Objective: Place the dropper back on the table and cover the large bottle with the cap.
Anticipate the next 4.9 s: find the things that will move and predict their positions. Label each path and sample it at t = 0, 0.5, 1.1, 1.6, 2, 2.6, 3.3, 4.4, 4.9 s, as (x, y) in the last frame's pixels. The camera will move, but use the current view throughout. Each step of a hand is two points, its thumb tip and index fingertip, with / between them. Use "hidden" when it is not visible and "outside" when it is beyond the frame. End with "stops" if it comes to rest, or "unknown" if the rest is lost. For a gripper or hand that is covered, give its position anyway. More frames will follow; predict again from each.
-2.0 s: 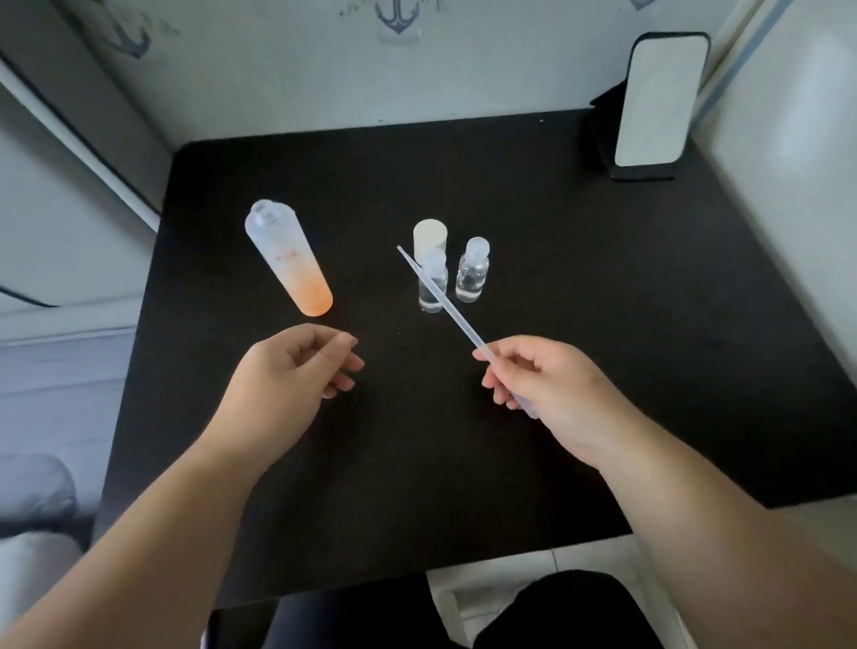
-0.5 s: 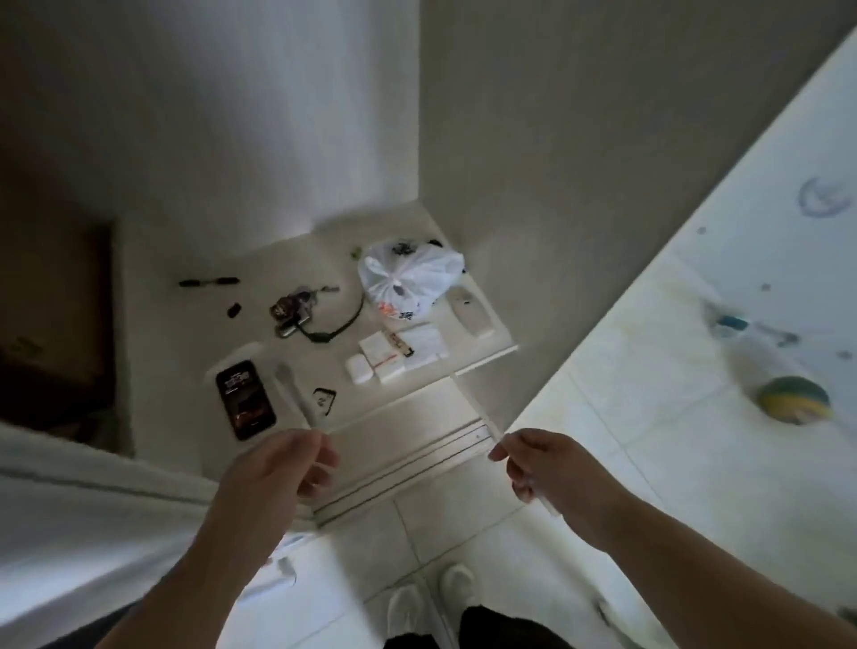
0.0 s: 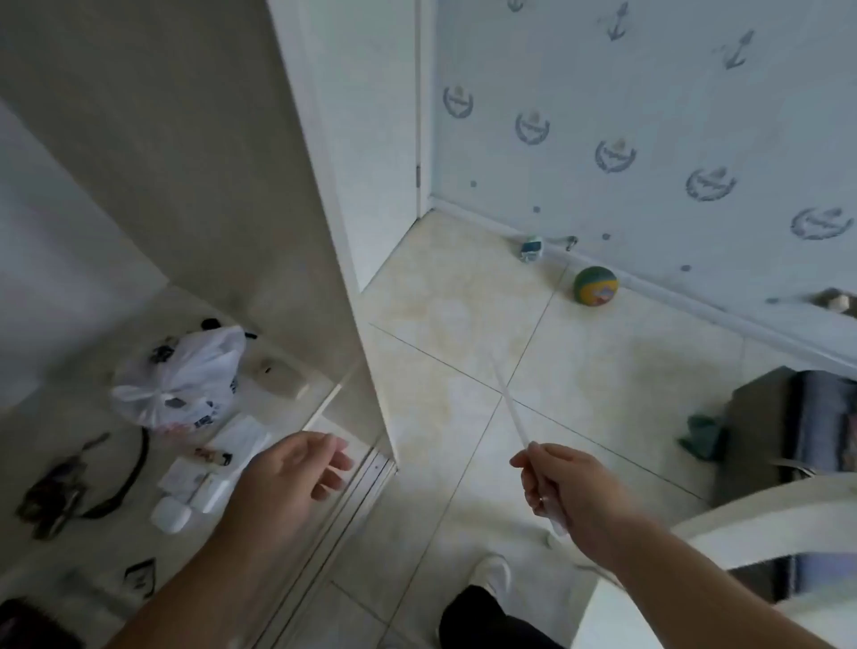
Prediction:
clear plastic dropper: (526, 443) (648, 332) (662, 223) (651, 160) (598, 113) (447, 59) (332, 89) (227, 184) (248, 162)
left hand: (325, 440)/(344, 455) (523, 264)/(529, 280) (544, 173)/(550, 185) (550, 131)/(563, 137) (507, 110)/(523, 104) (392, 81)/(402, 83) (370, 124)/(367, 121) (367, 200)/(359, 196) (383, 187)/(373, 187)
right hand: (527, 451)/(511, 473) (642, 321)/(630, 331) (660, 230)/(648, 233) (651, 165)/(645, 169) (590, 112)/(591, 114) (453, 63)/(455, 66) (338, 91)/(350, 89) (236, 183)/(232, 188) (270, 142)/(273, 141)

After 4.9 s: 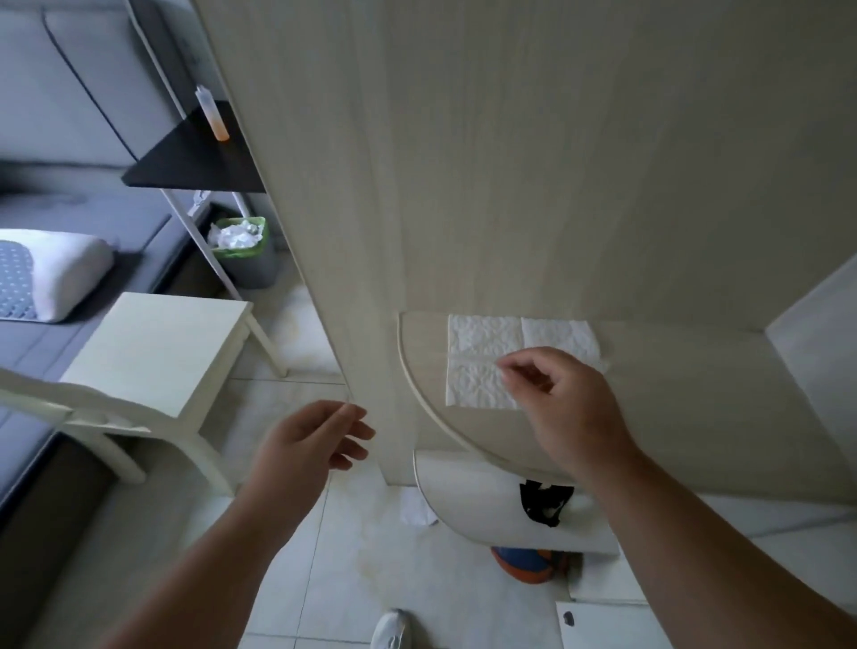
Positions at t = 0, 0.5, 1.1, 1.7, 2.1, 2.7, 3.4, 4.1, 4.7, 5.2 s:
white cylindrical cap: hidden (263, 126) (263, 126) (263, 126) (263, 126) (263, 126) (263, 126) (263, 126) (262, 126) (249, 98)
left hand: (346, 413)/(365, 417) (171, 473)/(190, 470) outside (100, 299)/(111, 302) (157, 233)/(164, 238) (182, 176)/(188, 171) (199, 120)/(206, 121) (196, 121)/(196, 117) (218, 113)/(213, 106) (222, 108)/(215, 100)
right hand: (505, 373)/(497, 370) (334, 424)/(321, 427) (178, 396)/(157, 397) (221, 302)/(208, 300) (250, 246)/(244, 244) (275, 181)/(266, 177) (279, 125)/(273, 123) (260, 103)/(260, 103) (259, 124)/(263, 123) (252, 92)/(253, 92)

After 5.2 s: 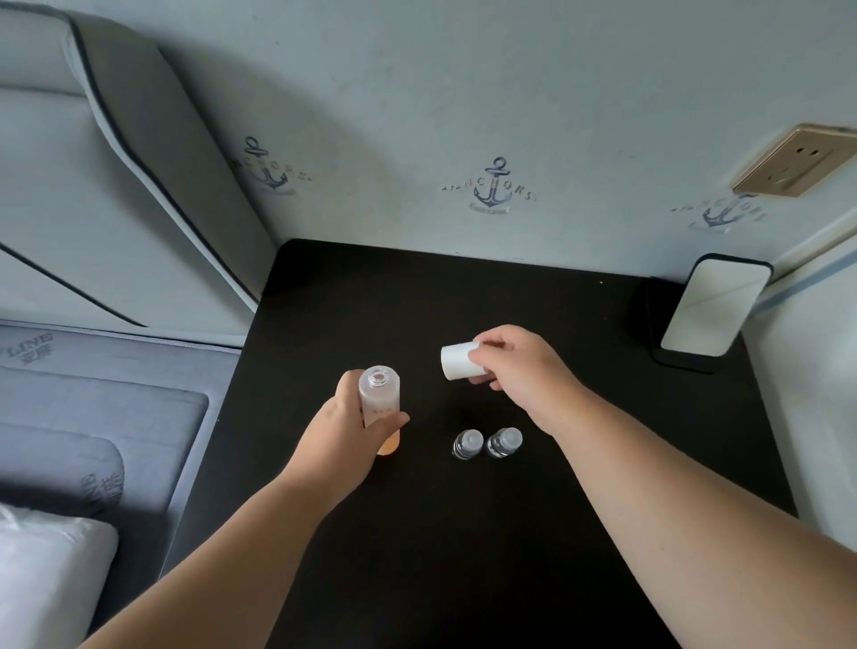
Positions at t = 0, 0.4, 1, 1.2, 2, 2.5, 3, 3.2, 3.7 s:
large frosted orange bottle: (382, 411) (407, 391) (409, 408) (409, 412) (414, 407) (413, 411) (395, 414) (402, 413) (427, 403)
white cylindrical cap: (463, 361) (457, 352) (452, 368) (452, 369) (461, 368) (461, 377) (410, 363) (404, 380) (427, 377)
left hand: (401, 412)/(377, 381) (430, 408)/(422, 367) (435, 421)/(433, 387) (436, 424)/(433, 386) (443, 424)/(436, 381) (438, 431)/(435, 382) (418, 418)/(400, 391) (417, 424)/(404, 402) (442, 414)/(429, 397)
right hand: (477, 351)/(472, 340) (478, 345)/(462, 309) (474, 369)/(444, 333) (474, 371)/(445, 333) (464, 373)/(449, 320) (471, 388)/(448, 330) (513, 373)/(503, 354) (559, 394)/(550, 384) (552, 425)/(543, 412)

